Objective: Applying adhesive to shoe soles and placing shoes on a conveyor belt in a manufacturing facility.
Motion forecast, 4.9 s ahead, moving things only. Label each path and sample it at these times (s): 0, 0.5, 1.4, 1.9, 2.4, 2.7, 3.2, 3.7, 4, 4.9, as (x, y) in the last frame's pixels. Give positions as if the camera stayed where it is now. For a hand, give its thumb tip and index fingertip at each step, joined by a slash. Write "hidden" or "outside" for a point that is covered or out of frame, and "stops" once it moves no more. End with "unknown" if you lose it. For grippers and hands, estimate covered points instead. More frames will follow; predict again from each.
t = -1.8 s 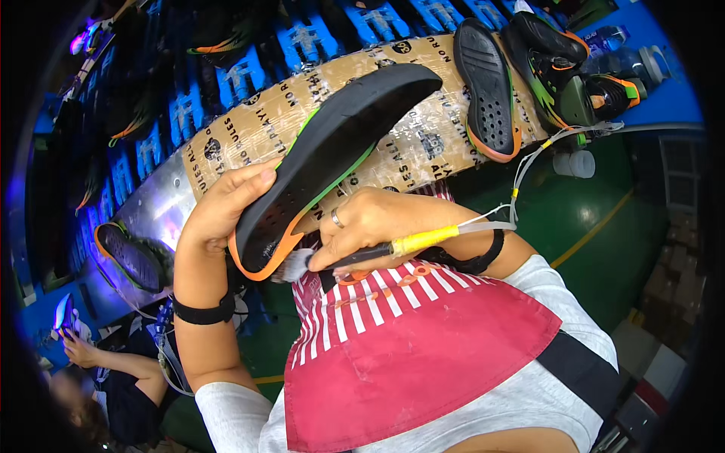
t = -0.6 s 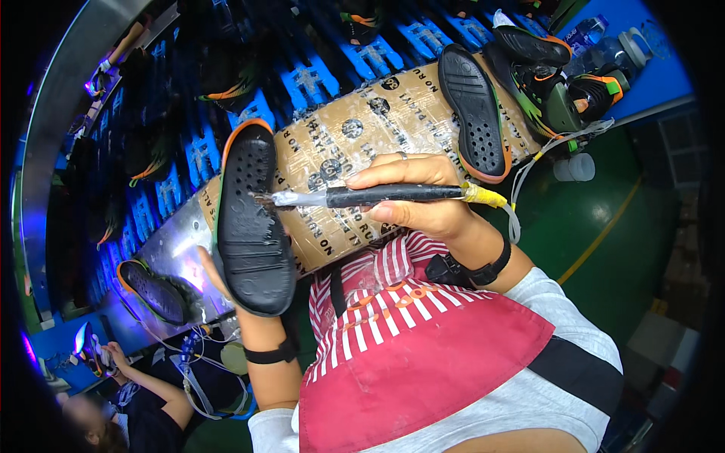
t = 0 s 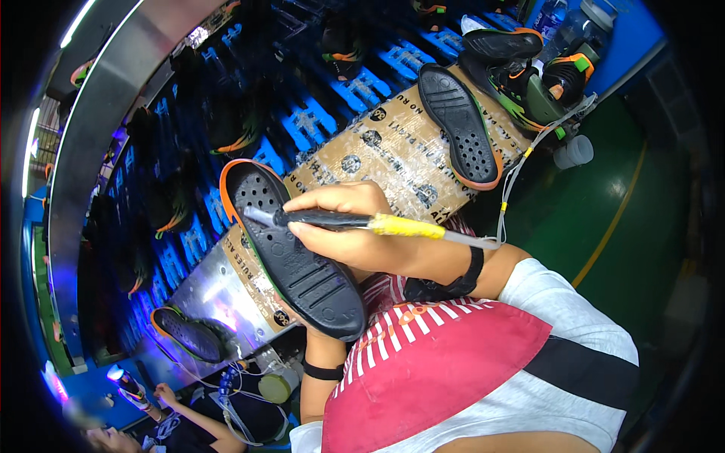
black sole with orange and green rim: (290, 255) (300, 251) (283, 227) (259, 236) (222, 252) (209, 259) (196, 254) (267, 216) (309, 233) (307, 256)
glue brush with yellow tape and feed tube: (338, 220) (311, 237) (313, 293) (331, 273) (341, 299) (350, 305) (362, 301) (365, 305) (372, 311) (385, 307)
left hand: (270, 291)/(299, 243) (277, 294)/(304, 252) (270, 292)/(296, 246) (249, 292)/(278, 232) (243, 278)/(256, 234) (216, 290)/(229, 234) (199, 316)/(227, 239) (209, 273)/(252, 227) (254, 247)/(283, 230) (270, 249)/(290, 247)
right hand: (299, 231)/(291, 213) (285, 241)/(281, 223) (294, 274)/(282, 257) (302, 288)/(290, 267) (319, 320)/(297, 303) (328, 330)/(304, 315) (348, 331)/(321, 323) (350, 325)/(327, 320) (361, 323)/(335, 324) (366, 309)/(346, 313)

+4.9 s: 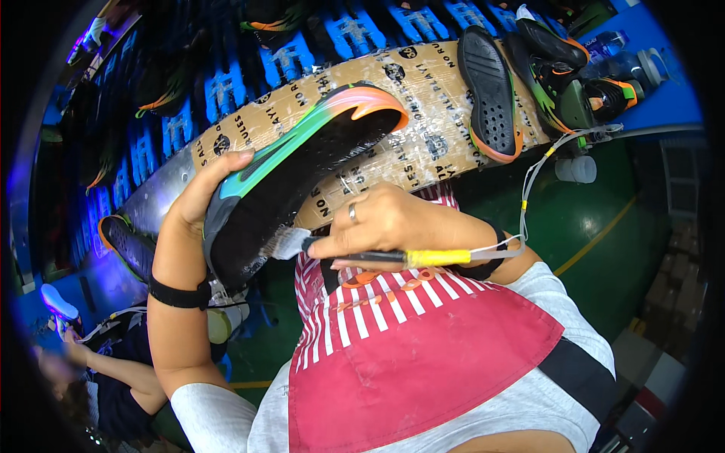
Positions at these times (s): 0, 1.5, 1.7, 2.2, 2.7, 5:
black sole with orange and green rim: (289, 176) (280, 173) (285, 174) (263, 188) (193, 182) hidden
glue brush with yellow tape and feed tube: (372, 256) (421, 149) (380, 161) (407, 160) (448, 92) (454, 99)
left hand: (248, 155)/(270, 161) (239, 214)/(265, 191) (245, 217)/(266, 188) (208, 198)/(246, 174) (194, 258)/(145, 247) unknown
right hand: (347, 253)/(324, 253) (400, 117)/(386, 76) (372, 131)/(351, 71) (370, 147)/(340, 104) (460, 73)/(433, 53) (478, 83)/(437, 78)

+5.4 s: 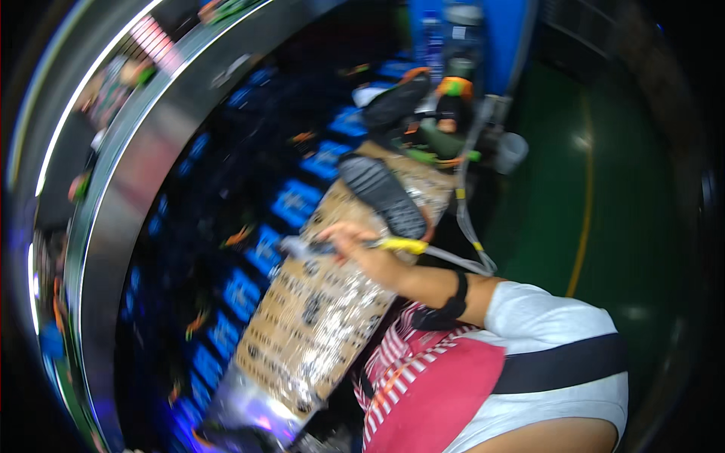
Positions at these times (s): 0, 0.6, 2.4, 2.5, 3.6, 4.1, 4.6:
glue brush with yellow tape and feed tube: (351, 245) (365, 237) (364, 247) (364, 247) (356, 244) (354, 243) (363, 245)
right hand: (338, 235)/(323, 240) (346, 227)/(335, 237) (344, 240)/(336, 245) (346, 239)/(335, 243) (354, 233)/(340, 240) (353, 229)/(339, 234) (366, 227)/(348, 233)

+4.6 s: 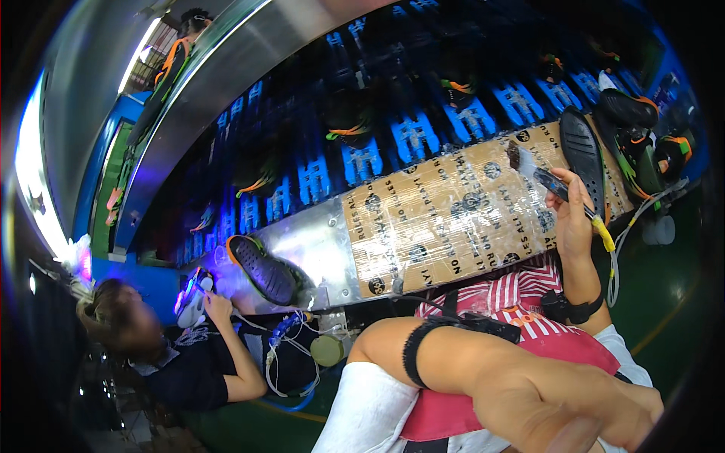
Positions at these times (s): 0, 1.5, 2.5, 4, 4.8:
right hand: (576, 179)/(554, 171) (559, 181)/(540, 172) (555, 178)/(538, 166) (574, 179)/(553, 170) (575, 177)/(554, 170)

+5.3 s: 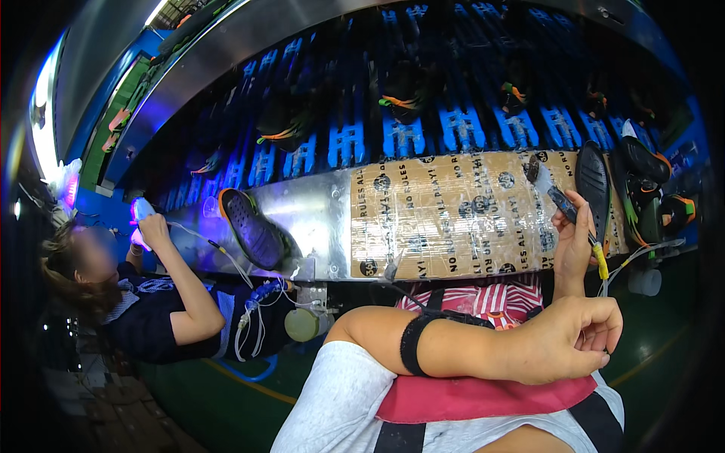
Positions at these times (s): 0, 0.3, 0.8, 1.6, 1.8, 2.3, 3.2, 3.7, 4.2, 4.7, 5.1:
glue brush with yellow tape and feed tube: (569, 211) (568, 210) (568, 210) (568, 211) (568, 211) (567, 212) (566, 213) (567, 215) (569, 215) (561, 223) (529, 242)
left hand: (604, 361)/(601, 352) (604, 366)/(601, 354) (602, 368)/(601, 357) (602, 365)/(599, 353) (603, 364)/(599, 351) (599, 363)/(595, 354) (586, 376)/(582, 368) (588, 372)/(582, 364) (567, 301)/(566, 296) (516, 246)/(510, 242) (494, 231)/(491, 227)

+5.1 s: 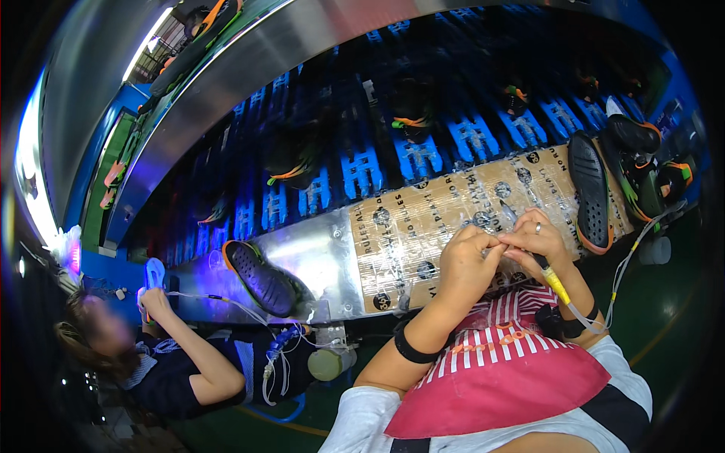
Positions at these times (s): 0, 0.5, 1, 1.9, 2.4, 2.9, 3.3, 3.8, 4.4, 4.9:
glue brush with yellow tape and feed tube: (535, 251) (520, 247) (517, 247) (556, 216) (565, 216) (569, 214) (574, 201) (562, 180) (532, 163) (548, 164)
black sole with orange and green rim: (121, 162) (121, 162) (121, 162) (121, 162) (121, 162) (121, 162) (121, 162) (121, 162) (127, 106) (130, 87)
left hand: (499, 246)/(495, 243) (488, 251)/(484, 250) (493, 248)/(488, 245) (502, 251)/(502, 243) (502, 246)/(493, 245) (438, 207)/(427, 215) (166, 135)/(161, 137) (139, 156)/(119, 163) (126, 166)/(114, 172) (111, 168)/(111, 175)
right hand: (508, 255)/(506, 240) (497, 253)/(497, 245) (500, 246)/(501, 242) (567, 204)/(549, 185) (588, 200)/(559, 195) (591, 200)/(562, 196) (597, 189)/(567, 186) (579, 164)/(553, 162) (534, 146)/(516, 146) (539, 154)/(529, 144)

